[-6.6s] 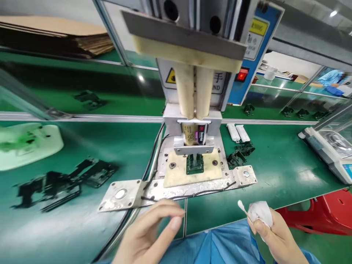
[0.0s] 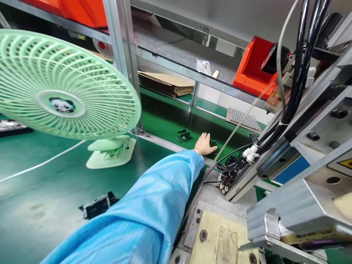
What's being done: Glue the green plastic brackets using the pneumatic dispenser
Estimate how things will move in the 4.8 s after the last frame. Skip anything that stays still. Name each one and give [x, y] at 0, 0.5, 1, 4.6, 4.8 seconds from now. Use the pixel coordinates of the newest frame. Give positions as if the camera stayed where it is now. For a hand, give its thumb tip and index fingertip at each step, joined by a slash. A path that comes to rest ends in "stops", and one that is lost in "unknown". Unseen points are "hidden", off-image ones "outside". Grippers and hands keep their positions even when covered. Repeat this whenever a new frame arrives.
green plastic bracket: [183, 136] [193, 134] outside [235, 250] [235, 250]
left hand: [215, 142]/[213, 135] [200, 133]/[196, 128] outside [164, 242]/[161, 233] [165, 239]/[161, 229]

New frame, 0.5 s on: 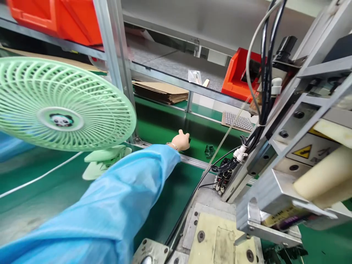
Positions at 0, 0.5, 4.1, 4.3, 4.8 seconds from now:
green plastic bracket: [188, 139] outside [231, 247] stops
left hand: [195, 138]/[191, 134] outside [162, 245]/[159, 238] [163, 242]/[159, 234] [164, 241]/[159, 233]

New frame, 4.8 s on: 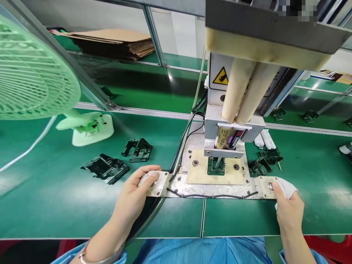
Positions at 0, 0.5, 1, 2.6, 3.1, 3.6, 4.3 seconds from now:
green plastic bracket: [216, 165] [216, 165] [216, 165] [185, 104] [190, 103] stops
green plastic bracket: [137, 150] [137, 150] [137, 150] hidden [144, 151] [209, 190] [219, 163]
left hand: [159, 171]/[158, 169] [160, 171]/[159, 169] [188, 175]/[183, 155] [180, 98]/[178, 94] [145, 159]/[153, 141] [208, 197]/[207, 186] [215, 180]/[215, 150]

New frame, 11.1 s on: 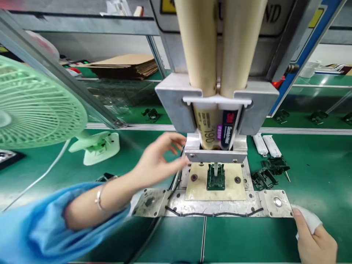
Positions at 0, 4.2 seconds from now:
white wiping cloth: [309, 219] [303, 214]
green plastic bracket: [151, 114] [195, 231]
right hand: [294, 210]/[295, 213] [288, 203]/[289, 207]

